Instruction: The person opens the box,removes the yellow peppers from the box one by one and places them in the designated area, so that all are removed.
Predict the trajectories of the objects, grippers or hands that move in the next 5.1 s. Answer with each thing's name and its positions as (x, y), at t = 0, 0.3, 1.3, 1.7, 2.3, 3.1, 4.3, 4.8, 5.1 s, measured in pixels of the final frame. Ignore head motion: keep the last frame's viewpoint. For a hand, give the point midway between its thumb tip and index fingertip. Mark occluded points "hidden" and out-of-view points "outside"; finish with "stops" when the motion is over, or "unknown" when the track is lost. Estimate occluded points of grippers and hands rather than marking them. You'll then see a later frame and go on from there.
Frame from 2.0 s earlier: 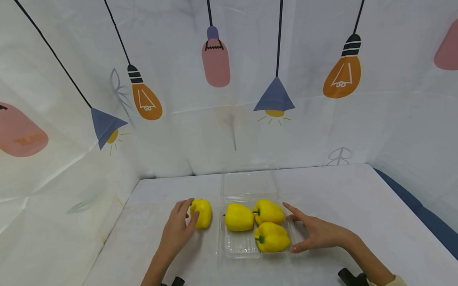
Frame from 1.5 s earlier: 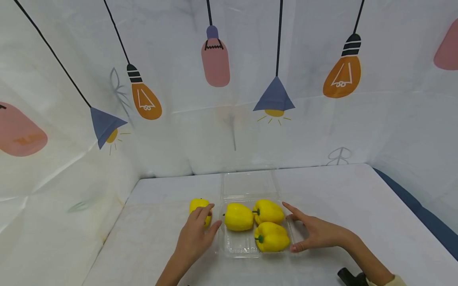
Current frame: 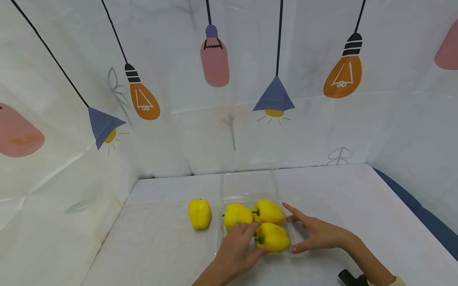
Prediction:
yellow bell pepper: (273, 238) (273, 238) (273, 238) (274, 237) (273, 237) (270, 235) (248, 229) (235, 224) (225, 221)
left hand: (267, 240) (270, 242) (272, 240) (271, 240) (268, 239) (263, 235) (238, 231) (226, 227) (216, 223)

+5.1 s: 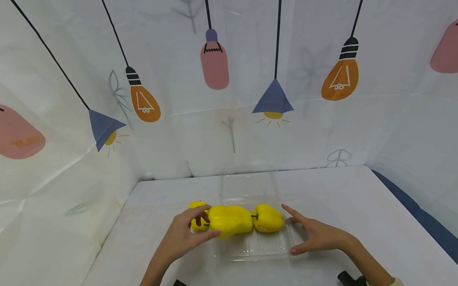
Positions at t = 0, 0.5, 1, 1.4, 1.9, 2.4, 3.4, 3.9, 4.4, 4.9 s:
yellow bell pepper: (225, 222) (209, 217) (193, 212) (183, 211) (174, 210) (170, 214) (173, 218) stops
left hand: (216, 224) (200, 219) (182, 215) (172, 213) (163, 213) (160, 216) (166, 220) (163, 220) (163, 217) (165, 214)

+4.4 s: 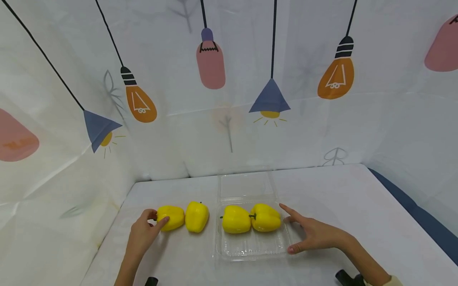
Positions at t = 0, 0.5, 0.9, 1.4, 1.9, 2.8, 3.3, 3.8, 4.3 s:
left hand: (160, 218) (162, 215) (165, 212) (165, 212) (174, 212) (206, 217) (218, 219) (226, 219) (232, 219)

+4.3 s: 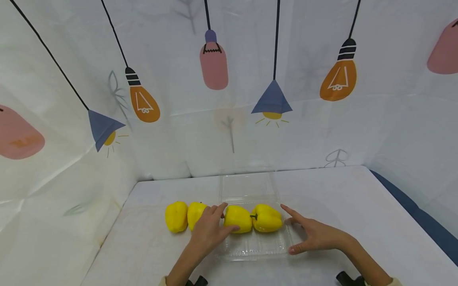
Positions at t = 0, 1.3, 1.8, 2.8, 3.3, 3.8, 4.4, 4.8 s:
yellow bell pepper: (238, 219) (238, 219) (237, 221) (234, 220) (231, 219) (227, 219) (216, 220) (210, 222)
left hand: (234, 219) (236, 221) (236, 223) (232, 220) (230, 221) (224, 221) (213, 224) (205, 224)

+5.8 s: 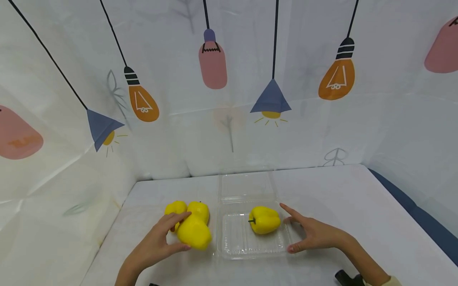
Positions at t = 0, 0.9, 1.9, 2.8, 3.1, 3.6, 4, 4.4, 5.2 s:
yellow bell pepper: (194, 232) (190, 245) (192, 250) (194, 247) stops
left hand: (189, 234) (187, 247) (190, 252) (187, 246) (187, 244) (185, 240) (196, 227) (207, 223) (231, 222)

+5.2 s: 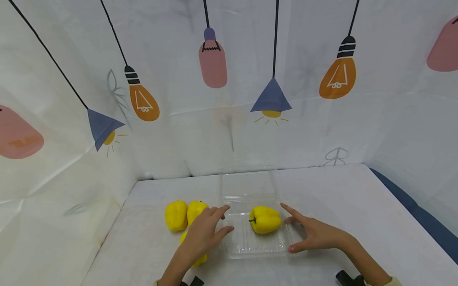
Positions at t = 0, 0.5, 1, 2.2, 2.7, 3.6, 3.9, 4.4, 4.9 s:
left hand: (231, 221) (242, 220) (251, 221) (264, 222) (265, 223) (264, 223) (265, 226) (263, 229) (262, 231)

